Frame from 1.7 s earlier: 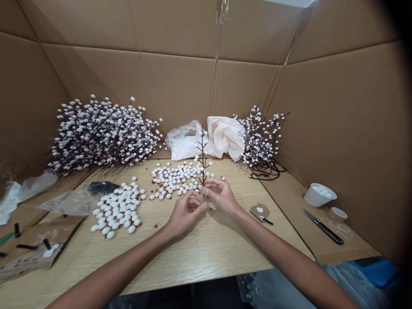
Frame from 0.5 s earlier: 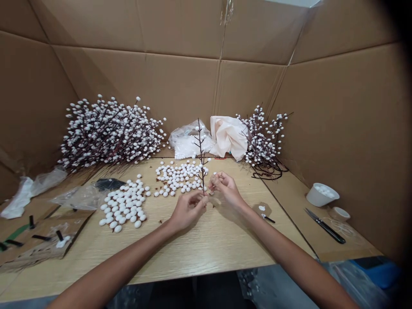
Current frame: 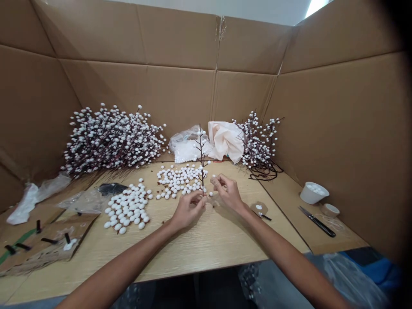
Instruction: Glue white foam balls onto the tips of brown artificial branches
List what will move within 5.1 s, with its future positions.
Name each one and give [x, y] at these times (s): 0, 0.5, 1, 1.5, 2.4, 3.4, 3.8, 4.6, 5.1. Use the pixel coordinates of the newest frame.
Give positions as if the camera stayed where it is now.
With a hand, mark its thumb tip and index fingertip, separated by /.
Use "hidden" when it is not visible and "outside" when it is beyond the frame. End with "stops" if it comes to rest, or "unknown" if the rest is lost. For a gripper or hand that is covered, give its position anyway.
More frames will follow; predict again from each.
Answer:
brown artificial branch: [202, 160] [206, 159] [210, 161] [211, 160] [199, 158] stops
short black glue applicator stick: [265, 216] [265, 216] [267, 214] [270, 208] [212, 167] [208, 173] stops
right hand: [213, 180]/[215, 188] [277, 208]/[278, 209] [270, 215]/[270, 217] [272, 206]/[273, 215] [213, 173]/[215, 167] [211, 176]/[211, 174] stops

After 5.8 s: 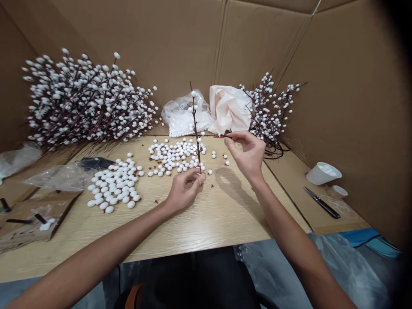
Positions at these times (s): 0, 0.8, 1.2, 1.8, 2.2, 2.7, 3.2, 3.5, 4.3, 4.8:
brown artificial branch: [196, 129] [210, 134] stops
left hand: [206, 177]/[205, 176] [210, 185]/[210, 185] stops

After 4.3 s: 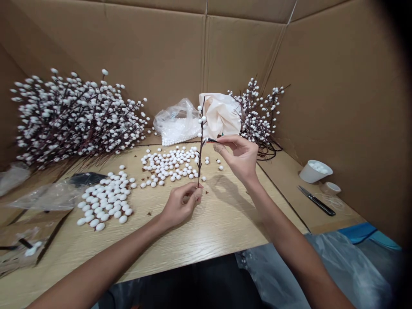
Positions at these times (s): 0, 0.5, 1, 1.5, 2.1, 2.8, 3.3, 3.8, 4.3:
brown artificial branch: [202, 142] [202, 141] [201, 141] [202, 141] [202, 141] [209, 144] stops
short black glue applicator stick: [213, 140] [214, 140] [214, 139] [220, 137] [216, 140] [236, 124] stops
right hand: [216, 146]/[217, 142] [217, 145]/[218, 141] [217, 145]/[218, 141] [223, 139]/[225, 136] [219, 141]/[221, 140] [239, 129]/[241, 126] [236, 130]/[238, 128] [237, 128]/[237, 128] [239, 127]/[237, 129]

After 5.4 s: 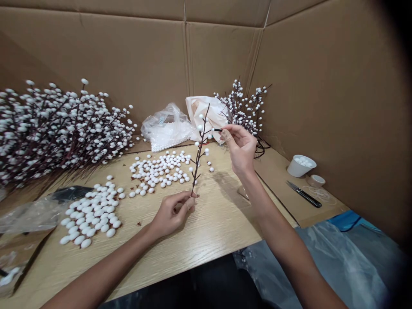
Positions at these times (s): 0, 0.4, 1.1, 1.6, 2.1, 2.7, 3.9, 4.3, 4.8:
brown artificial branch: [200, 149] [202, 148] [197, 154] [197, 154] [208, 153] [208, 156] [209, 155] [208, 155] [202, 156]
short black glue applicator stick: [219, 130] [220, 130] [231, 125] [259, 49] [241, 79] [237, 88] [239, 87] [245, 78] [290, 62]
right hand: [222, 132]/[223, 130] [225, 130]/[224, 129] [233, 125]/[234, 124] [260, 54]/[255, 59] [248, 83]/[239, 84] [248, 92]/[235, 93] [246, 89]/[237, 91] [249, 80]/[241, 84] [277, 76]/[272, 74]

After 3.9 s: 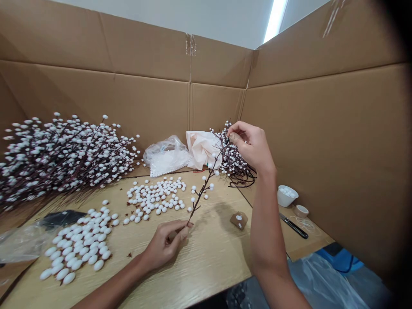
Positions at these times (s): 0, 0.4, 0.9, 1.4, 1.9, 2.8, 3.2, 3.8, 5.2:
brown artificial branch: [206, 183] [205, 184] [200, 184] [201, 178] [199, 176] [154, 132] [130, 79] [152, 65] [140, 91]
short black glue applicator stick: [228, 140] [231, 136] [247, 139] [248, 216] [248, 226] [247, 230] stops
left hand: [185, 231]/[192, 228] [184, 231]/[192, 228] [187, 230]/[192, 228] [189, 227]/[193, 224] [189, 225]/[191, 222] [171, 215]/[176, 215] [147, 189]/[147, 186] [161, 212]/[161, 210] [165, 137]/[167, 134]
right hand: [234, 137]/[227, 139] [235, 133]/[230, 135] [249, 139]/[247, 136] [252, 217]/[252, 220] [251, 226]/[249, 227] [148, 188]/[151, 189] [148, 139]/[146, 142] [172, 133]/[168, 138] [176, 141]/[185, 151]

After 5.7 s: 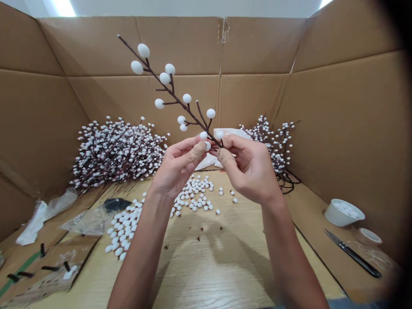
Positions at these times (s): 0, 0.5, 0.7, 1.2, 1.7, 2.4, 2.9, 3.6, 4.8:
brown artificial branch: [178, 101] [179, 99] [180, 95] [184, 84] [185, 84] [152, 104] [139, 105] [68, 143] [191, 140]
white foam ball: [207, 147] [209, 148] [211, 147] [212, 145] [213, 144] [179, 152] [165, 160] [92, 192] [181, 185]
left hand: [206, 146]/[206, 143] [212, 150]/[209, 143] [213, 151]/[211, 142] [214, 147]/[215, 138] [214, 147]/[214, 137] [170, 134]/[173, 121] [163, 135]/[165, 137] [96, 142]/[95, 157] [208, 159]/[203, 160]
right hand: [217, 154]/[228, 163] [218, 154]/[223, 164] [219, 151]/[221, 161] [221, 147]/[213, 150] [219, 147]/[211, 149] [191, 160]/[187, 162] [178, 171]/[176, 174] [152, 248]/[149, 247] [225, 139]/[222, 141]

